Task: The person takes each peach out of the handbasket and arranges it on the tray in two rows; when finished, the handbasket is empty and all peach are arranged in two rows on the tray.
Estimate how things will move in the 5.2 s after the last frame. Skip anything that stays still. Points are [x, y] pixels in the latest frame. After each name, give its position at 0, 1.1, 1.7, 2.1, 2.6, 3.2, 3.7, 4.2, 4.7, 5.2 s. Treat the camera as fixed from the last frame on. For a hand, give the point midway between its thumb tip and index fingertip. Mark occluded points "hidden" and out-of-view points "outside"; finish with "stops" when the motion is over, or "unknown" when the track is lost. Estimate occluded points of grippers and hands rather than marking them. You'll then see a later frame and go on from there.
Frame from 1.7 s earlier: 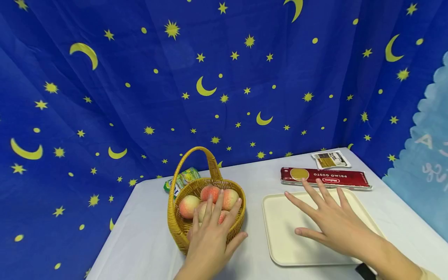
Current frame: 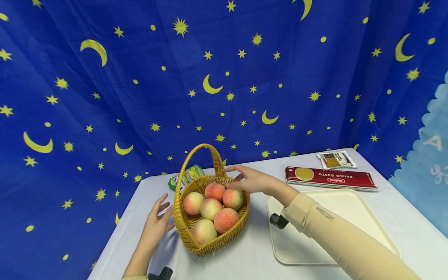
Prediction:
pink and yellow peach: [233, 198] [233, 198] [231, 200] [231, 200] [231, 201] [230, 198] [235, 186] [253, 180] [279, 186] [287, 197]
left hand: [168, 199] [177, 204] [177, 204] [177, 204] [177, 204] [177, 204] [176, 204] [175, 207] stops
right hand: [224, 179] [218, 187] [223, 197] [226, 201] [226, 202] [225, 198] [231, 185] [251, 178] [277, 185] [285, 195]

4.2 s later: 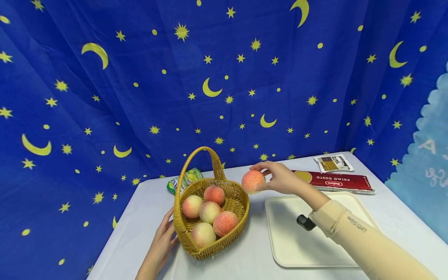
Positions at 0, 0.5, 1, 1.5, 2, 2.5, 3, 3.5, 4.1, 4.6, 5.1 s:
pink and yellow peach: [253, 182] [279, 189] [287, 199] [284, 204] [283, 202] [281, 202] stops
right hand: [251, 180] [277, 188] [285, 197] [282, 202] [281, 199] [279, 199] [278, 189] [246, 176] [214, 177] [207, 182] [209, 188]

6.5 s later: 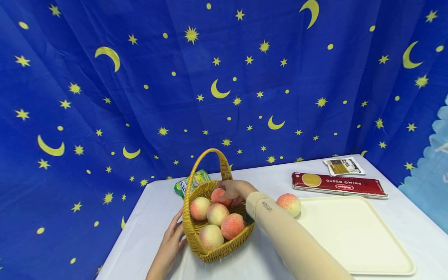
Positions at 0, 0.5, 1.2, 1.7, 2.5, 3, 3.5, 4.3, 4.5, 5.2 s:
pink and yellow peach: [221, 198] [221, 195] [222, 187] [226, 183] [243, 180] [262, 179] [292, 180] [324, 196] [326, 199] [327, 205]
right hand: [216, 194] [215, 192] [217, 184] [222, 181] [239, 178] [260, 177] [291, 177] [324, 194] [325, 197] [325, 204]

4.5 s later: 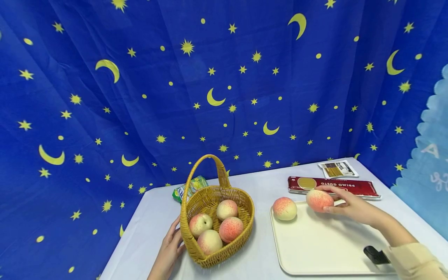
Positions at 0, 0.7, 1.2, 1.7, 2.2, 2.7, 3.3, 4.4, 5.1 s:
pink and yellow peach: [320, 200] [321, 206] [322, 208] [323, 212] [319, 207] stops
right hand: [319, 199] [320, 205] [321, 204] [322, 210] [317, 207] [318, 205] [309, 183] [239, 184] [221, 190]

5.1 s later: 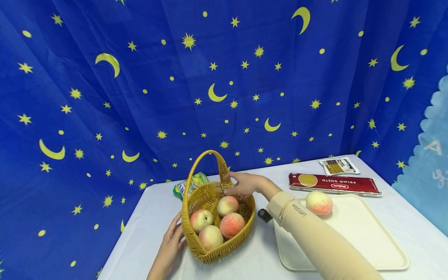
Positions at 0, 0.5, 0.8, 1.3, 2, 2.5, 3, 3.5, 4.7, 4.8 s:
pink and yellow peach: [227, 206] [227, 206] [227, 206] [226, 207] [226, 205] [226, 199] [231, 193] [241, 187] [308, 175] [315, 177]
right hand: [222, 187] [218, 190] [217, 192] [220, 202] [220, 202] [221, 196] [228, 189] [238, 183] [310, 173] [316, 174]

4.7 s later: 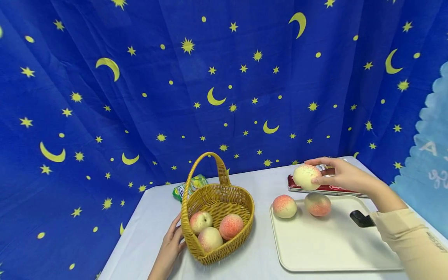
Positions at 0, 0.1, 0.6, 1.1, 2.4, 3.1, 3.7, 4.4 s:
pink and yellow peach: [307, 177] [313, 178] [343, 185] [354, 194] [356, 205] [356, 204] [354, 202] [351, 201]
right hand: [307, 174] [314, 175] [345, 182] [356, 190] [356, 201] [356, 201] [353, 201] [352, 199]

